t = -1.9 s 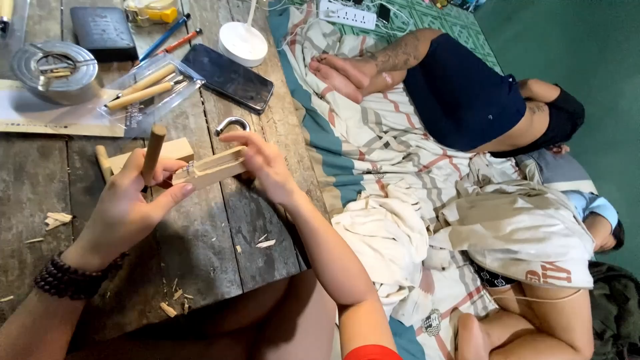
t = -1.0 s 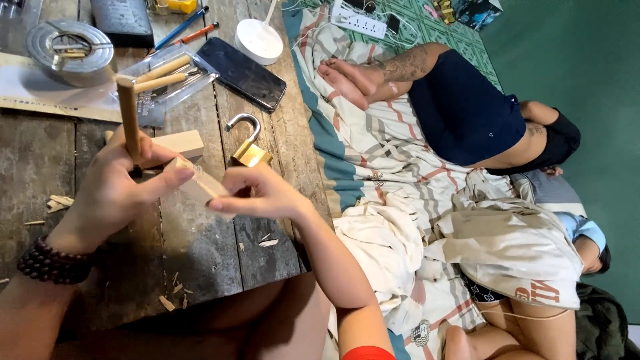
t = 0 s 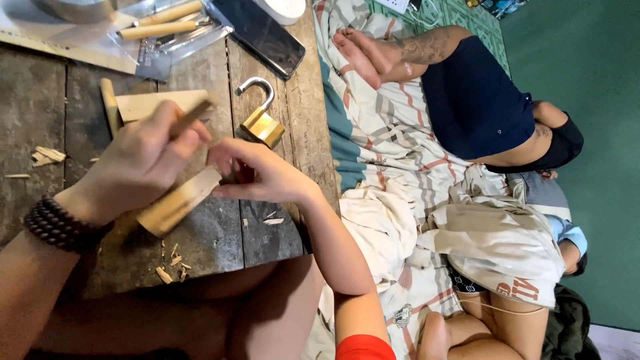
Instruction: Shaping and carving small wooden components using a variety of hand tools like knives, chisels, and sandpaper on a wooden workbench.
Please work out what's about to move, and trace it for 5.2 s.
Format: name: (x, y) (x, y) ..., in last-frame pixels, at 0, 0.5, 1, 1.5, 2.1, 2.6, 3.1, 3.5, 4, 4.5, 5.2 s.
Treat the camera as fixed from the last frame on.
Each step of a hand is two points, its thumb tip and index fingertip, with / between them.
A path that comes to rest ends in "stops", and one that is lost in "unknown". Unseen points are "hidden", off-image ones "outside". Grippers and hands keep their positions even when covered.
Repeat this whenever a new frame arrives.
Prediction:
grooved wooden block: (181, 202) (215, 163) (221, 157) (225, 160) stops
wooden-handled carving chisel: (190, 118) (205, 139) (205, 153) (202, 161) (196, 177) (195, 168) (204, 167) (202, 163) (199, 162) (200, 168) (204, 170)
open brass padlock: (260, 116) (260, 116) (260, 116) (260, 116) (260, 116) (260, 116) (268, 113) (268, 106) (276, 99) (289, 104) (264, 107)
left hand: (194, 135)/(193, 142) (217, 164)/(207, 149) (222, 168)/(202, 163) (222, 173)/(206, 171) (215, 176)/(208, 170) (215, 173)/(204, 179) (222, 172)/(210, 177) (220, 172)/(211, 172) stops
right hand: (219, 195)/(216, 169) (231, 180)/(229, 154) (239, 174)/(226, 146) (237, 176)/(226, 149) (235, 175)/(227, 149) (235, 175)/(225, 149) (268, 130)/(280, 108) (262, 129)/(273, 113) (281, 117)/(274, 112) (282, 116)/(279, 108) (260, 123)/(255, 106)

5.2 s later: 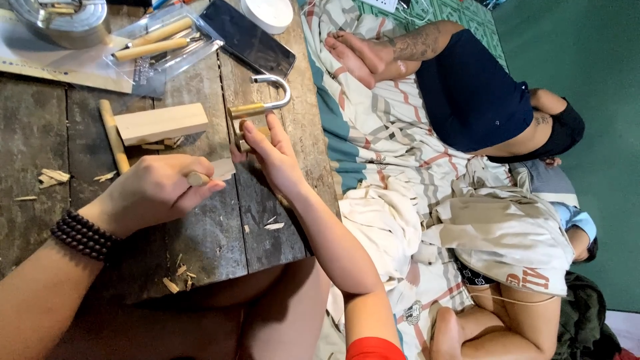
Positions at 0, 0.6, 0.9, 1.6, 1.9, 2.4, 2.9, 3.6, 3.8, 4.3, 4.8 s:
grooved wooden block: (220, 170) (218, 170) (221, 166) (220, 165) (220, 165) (219, 164) (198, 176) (210, 176) (213, 162) (202, 167) (204, 163)
wooden-handled carving chisel: (198, 179) (196, 186) (196, 178) (215, 164) (220, 168) (207, 147) (149, 122) (212, 167) (175, 137) (165, 113) (163, 112)
open brass padlock: (254, 114) (237, 123) (255, 112) (259, 151) (256, 154) (283, 93) (255, 105) (245, 119) (238, 120) (245, 120) (237, 122)
left hand: (213, 185)/(205, 185) (214, 185)/(204, 185) (214, 182)/(198, 188) (229, 182)/(210, 180) (226, 175)/(212, 177) (219, 166)/(201, 172) (186, 145)/(186, 143) (214, 183)/(195, 165) (205, 177)/(195, 167) (187, 152)/(192, 164) (187, 151)/(188, 163)
right hand: (251, 130)/(245, 114) (237, 135)/(228, 128) (244, 137)/(244, 122) (234, 185)/(255, 184) (233, 181)/(245, 170) (265, 111)/(264, 91) (248, 119)/(243, 112) (238, 132)/(236, 124) (236, 134)/(238, 128) (241, 132)/(249, 133) (255, 133)/(244, 108)

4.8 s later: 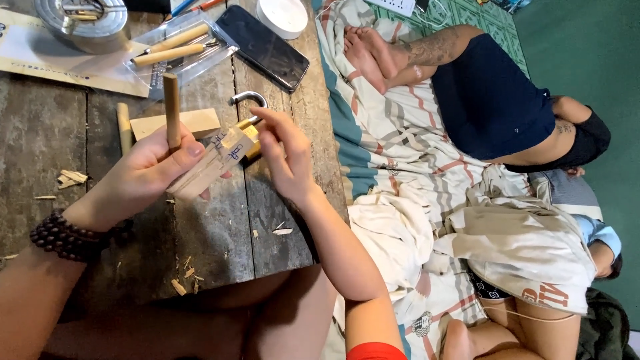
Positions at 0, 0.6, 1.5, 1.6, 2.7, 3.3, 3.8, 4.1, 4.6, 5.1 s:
grooved wooden block: (211, 165) (228, 189) (247, 212) (249, 212) (258, 211) (256, 209) (258, 211) (256, 212) (257, 214) (253, 222)
wooden-handled carving chisel: (173, 113) (144, 123) (228, 199) (226, 204) (238, 224) (229, 216) (238, 223) (239, 223) (246, 228) (246, 214)
open brass padlock: (250, 128) (250, 128) (250, 128) (250, 128) (250, 128) (246, 125) (245, 105) (266, 105) (276, 120) (299, 196)
left hand: (195, 152)/(196, 164) (177, 154)/(183, 151) (234, 214)/(239, 207) (232, 220)/(243, 205) (244, 227)/(246, 217) (242, 219)/(246, 208) (240, 225)/(246, 209) (232, 218)/(245, 209) (239, 225)/(247, 213) (243, 221)/(241, 211)
right hand: (263, 135)/(253, 111) (223, 181)/(220, 143) (230, 183)/(224, 182) (232, 186)/(222, 180) (232, 162)/(226, 167) (236, 145)/(261, 123) (260, 118)/(249, 113) (275, 131)/(269, 98) (266, 139)/(272, 119) (278, 214)/(276, 212)

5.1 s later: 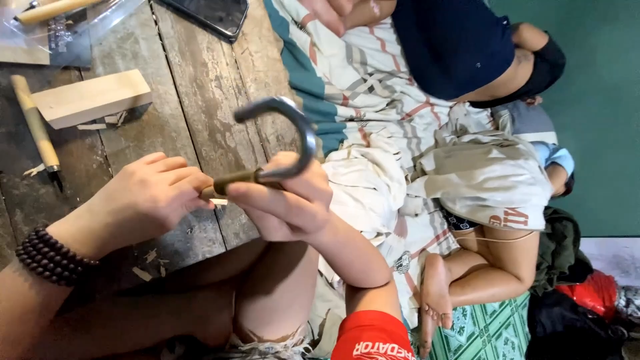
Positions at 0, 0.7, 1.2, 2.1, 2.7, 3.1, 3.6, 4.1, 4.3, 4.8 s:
grooved wooden block: (217, 200) (218, 194) (214, 191) (103, 141) (188, 162) (185, 147) (185, 147) (181, 154) (180, 157) (177, 163)
wooden-handled carving chisel: (208, 192) (216, 182) (220, 166) (50, 80) (194, 148) (210, 170) (209, 163) (210, 159) (199, 145) (192, 133)
open brass padlock: (258, 168) (256, 175) (267, 164) (201, 105) (221, 89) (253, 135) (254, 137) (268, 156) (269, 151) (256, 114)
left hand: (207, 200)/(203, 189) (205, 193)/(212, 183) (208, 181)/(203, 178) (46, 80)/(80, 92) (188, 160)/(176, 153) (191, 175)/(185, 166) (188, 171)/(180, 161) (191, 170)/(185, 153) (183, 162)/(186, 137) (181, 157)/(175, 148)
right hand: (239, 191)/(233, 189) (240, 196)/(232, 196) (262, 177)/(240, 181) (189, 110)/(181, 99) (207, 87)/(200, 75) (255, 148)/(246, 144) (227, 160)/(220, 152) (244, 169)/(237, 166) (253, 168)/(243, 163) (255, 120)/(243, 121)

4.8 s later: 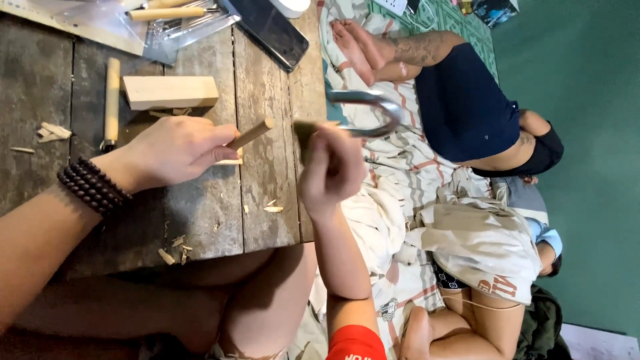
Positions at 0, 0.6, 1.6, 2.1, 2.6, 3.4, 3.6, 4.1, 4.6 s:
grooved wooden block: (229, 159) (195, 131) (167, 126) (211, 145) (230, 128) (232, 160) (234, 142) (239, 130) (237, 138)
wooden-handled carving chisel: (248, 136) (158, 60) (153, 55) (165, 82) (182, 159) (165, 117) (169, 164) (200, 183) (196, 195)
open brass padlock: (330, 128) (260, 112) (264, 109) (249, 115) (262, 118) stops
left hand: (235, 154)/(229, 146) (158, 68)/(186, 90) (136, 66)/(168, 76) (165, 91)/(187, 102) (227, 158)/(215, 141) (200, 133)/(205, 141) (219, 164)/(214, 151) (231, 166)/(231, 154) (231, 169)/(222, 145)
right hand: (325, 133)/(317, 131) (254, 112)/(255, 93) (257, 111)/(266, 96) (252, 121)/(261, 86) (228, 170)/(232, 106) (254, 175)/(214, 139) (248, 165)/(222, 123) (244, 163)/(234, 112) (238, 165)/(233, 111)

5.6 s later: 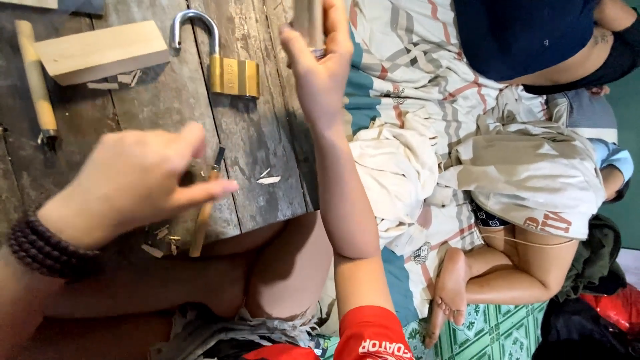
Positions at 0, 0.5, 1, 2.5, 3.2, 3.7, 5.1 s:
grooved wooden block: (308, 22) (295, 24) (270, 16) (257, 25) (255, 30) (253, 31) (157, 42)
wooden-handled carving chisel: (206, 203) (193, 113) (92, 83) (107, 118) (126, 78) (65, 35) hidden
left hand: (229, 187)/(188, 157) (195, 129)/(204, 114) (54, 73)/(123, 105) (86, 80)/(115, 148) (129, 84)/(110, 48) (104, 52)/(111, 44) (164, 100)/(158, 82)
right hand: (289, 32)/outside (269, 36)/outside (251, 45)/outside (241, 51)/outside (240, 53)/outside (241, 57)/outside (130, 49)/(141, 51)

